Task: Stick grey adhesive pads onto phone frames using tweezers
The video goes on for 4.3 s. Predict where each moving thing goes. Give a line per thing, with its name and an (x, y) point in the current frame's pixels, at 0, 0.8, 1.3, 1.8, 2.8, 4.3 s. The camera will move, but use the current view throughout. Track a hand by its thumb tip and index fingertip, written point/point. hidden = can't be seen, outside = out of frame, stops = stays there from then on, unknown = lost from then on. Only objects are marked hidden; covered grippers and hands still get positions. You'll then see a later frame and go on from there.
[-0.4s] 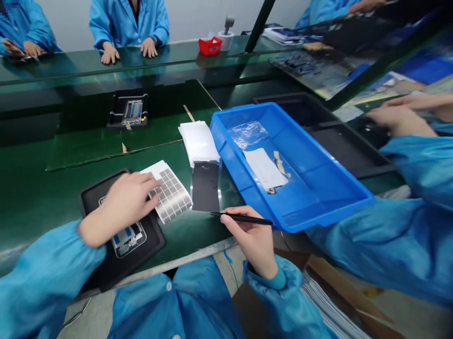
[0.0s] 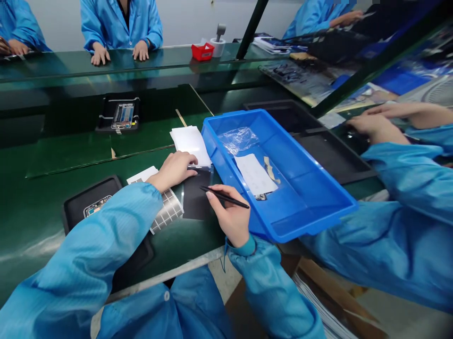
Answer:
black tweezers: (226, 197) (221, 183) (221, 182) (222, 182) (114, 193) (113, 192)
left hand: (195, 172)/(195, 165) (194, 172)/(195, 174) (194, 173)/(196, 174) (194, 173)/(195, 174) (79, 223)/(85, 217) (87, 227)/(95, 216)
right hand: (209, 193)/(211, 189) (207, 179)/(209, 174) (207, 179)/(208, 174) (206, 178)/(208, 175) (96, 206)/(106, 203) (96, 205)/(105, 204)

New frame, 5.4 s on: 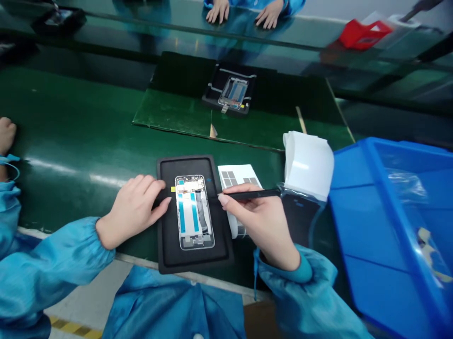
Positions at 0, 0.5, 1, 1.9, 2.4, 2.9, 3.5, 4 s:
black tweezers: (247, 195) (253, 209) (268, 203) (289, 204) (394, 235) (369, 227) (365, 229) (367, 231)
plain black tray with phone frame: (193, 213) (150, 204) (114, 180) hidden hidden hidden hidden hidden
taped black tray with phone frame: (230, 90) (230, 90) (230, 90) (192, 97) (181, 218) (201, 223) stops
left hand: (168, 200)/(164, 191) (115, 181)/(106, 194) (131, 121)/(125, 126) (171, 103)/(163, 87) (188, 156)/(186, 145) (298, 201)/(300, 190) (310, 203)/(299, 200) (310, 203)/(297, 200)
right hand: (217, 195)/(223, 194) (233, 210)/(231, 206) (255, 203)/(252, 200) (275, 202)/(275, 199) (354, 216)/(358, 213) (345, 213)/(348, 211) (338, 215)/(344, 212) (340, 215)/(344, 212)

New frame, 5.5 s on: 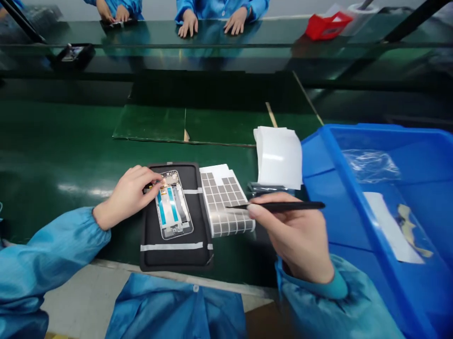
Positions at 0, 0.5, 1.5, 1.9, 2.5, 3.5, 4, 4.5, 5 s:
black tweezers: (276, 206) (188, 174) (188, 177) (189, 179) (189, 179) (274, 197) (244, 178) (251, 185) (251, 186)
left hand: (161, 183)/(162, 180) (160, 190)/(163, 176) (159, 195)/(163, 181) (159, 194)/(163, 181) (158, 195)/(163, 182) (181, 205)/(186, 192) (217, 199)/(214, 176) (218, 199)/(220, 179) (218, 199)/(220, 179)
right hand: (248, 205)/(254, 201) (169, 177)/(178, 178) (171, 183)/(175, 181) (172, 183)/(175, 182) (172, 184)/(176, 182) (248, 193)/(254, 190) (227, 181)/(231, 179) (232, 186)/(235, 183) (232, 186)/(235, 185)

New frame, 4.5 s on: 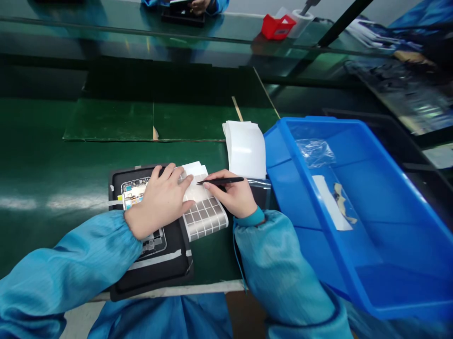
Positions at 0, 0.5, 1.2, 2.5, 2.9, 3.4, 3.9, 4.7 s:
black tweezers: (221, 181) (221, 182) (220, 181) (184, 199) (178, 195) (157, 188) (160, 190) (160, 191)
grey adhesive pad: hidden hidden hidden (155, 203) (147, 203) (135, 198) stops
left hand: (192, 198)/(192, 177) (192, 198)/(192, 177) (192, 199)/(191, 177) (148, 204)/(148, 208) (139, 198)/(143, 197) (121, 207)/(127, 202) stops
right hand: (204, 183)/(206, 180) (204, 184)/(206, 181) (203, 184)/(206, 181) (161, 205)/(170, 198) (154, 200)/(164, 195) (136, 195)/(145, 192) (141, 195)/(146, 194) (142, 197)/(146, 195)

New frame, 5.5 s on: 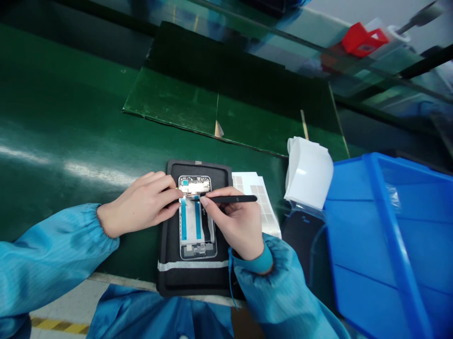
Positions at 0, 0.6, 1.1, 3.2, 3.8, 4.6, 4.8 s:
black tweezers: (227, 199) (226, 199) (234, 197) (222, 199) (203, 201) (300, 208) (287, 209)
taped black tray with phone frame: (197, 227) (197, 227) (197, 227) (26, 180) outside hidden hidden
left hand: (179, 202)/(181, 196) (180, 207)/(186, 199) (180, 211)/(187, 200) (30, 133)/(26, 137) (202, 153)/(195, 159) (242, 215)/(249, 192) (241, 213)/(249, 196)
right hand: (203, 198)/(206, 196) (202, 199)/(205, 197) (209, 195)/(212, 194) (211, 198)/(207, 194) (193, 198)/(197, 205) (282, 207)/(276, 198) (267, 206)/(266, 201)

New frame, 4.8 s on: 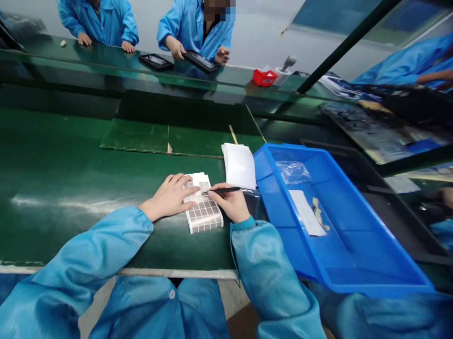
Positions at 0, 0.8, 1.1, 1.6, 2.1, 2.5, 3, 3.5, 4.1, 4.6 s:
black tweezers: (222, 190) (221, 193) (221, 193) (223, 192) (226, 191) (224, 193) (223, 194) (232, 190) (230, 187) (228, 186)
grey adhesive pad: hidden hidden hidden hidden (200, 192) (197, 195) (197, 196) (207, 190) (211, 187) hidden
left hand: (194, 201)/(199, 188) (195, 202)/(199, 188) (196, 202)/(200, 188) (195, 201)/(199, 187) (197, 198)/(199, 186) (195, 195)/(195, 196) (195, 194)/(196, 196) (200, 144)/(201, 135) (210, 134)/(203, 127) unknown
right hand: (208, 191)/(210, 189) (209, 193)/(211, 192) (209, 193)/(210, 192) (209, 193)/(211, 192) (212, 192)/(215, 191) (210, 194)/(213, 192) (208, 195)/(211, 193) (217, 188)/(218, 188) (217, 186)/(218, 186) (214, 193)/(217, 182)

